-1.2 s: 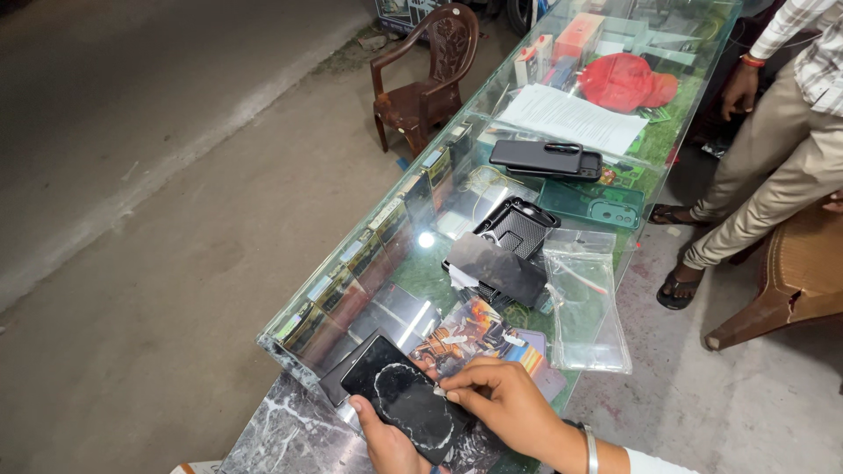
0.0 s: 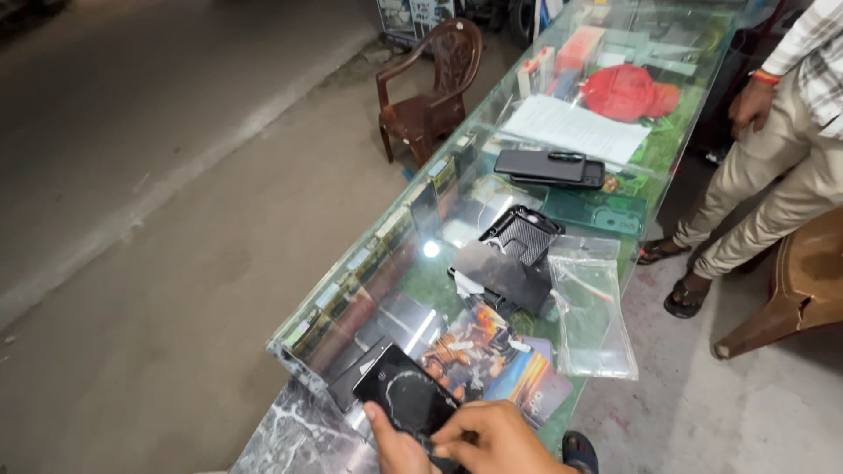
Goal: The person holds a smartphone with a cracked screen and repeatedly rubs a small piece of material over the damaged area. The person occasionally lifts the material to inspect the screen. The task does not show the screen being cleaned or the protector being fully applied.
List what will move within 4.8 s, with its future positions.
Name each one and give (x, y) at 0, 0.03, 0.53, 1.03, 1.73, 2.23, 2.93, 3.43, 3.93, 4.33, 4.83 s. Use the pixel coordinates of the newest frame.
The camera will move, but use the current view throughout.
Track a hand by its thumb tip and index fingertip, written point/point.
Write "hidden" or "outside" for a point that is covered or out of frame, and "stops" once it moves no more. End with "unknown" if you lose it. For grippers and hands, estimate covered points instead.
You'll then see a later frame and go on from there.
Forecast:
small thin gray scraping piece: hidden hidden (515, 408) (544, 432) (537, 431) (514, 421) (524, 415) (527, 420) (523, 420) (519, 409) (516, 419)
left hand: (361, 407)/(416, 372) (356, 410)/(410, 371) (349, 404)/(399, 370) (343, 405)/(399, 370) (344, 405)/(396, 374) (343, 406)/(393, 374) (344, 408)/(397, 376) (342, 408)/(395, 375) (342, 405)/(403, 377) (343, 411)/(395, 371) (345, 408)/(401, 378)
right hand: (445, 446)/(442, 434) (449, 443)/(444, 431) (527, 412)/(484, 387) (564, 433)/(515, 422) (545, 440)/(533, 428) (529, 432)/(491, 397) (528, 421)/(522, 426) (529, 424)/(524, 431) (529, 429)/(523, 433) (515, 404)/(518, 414) (509, 428)/(484, 399)

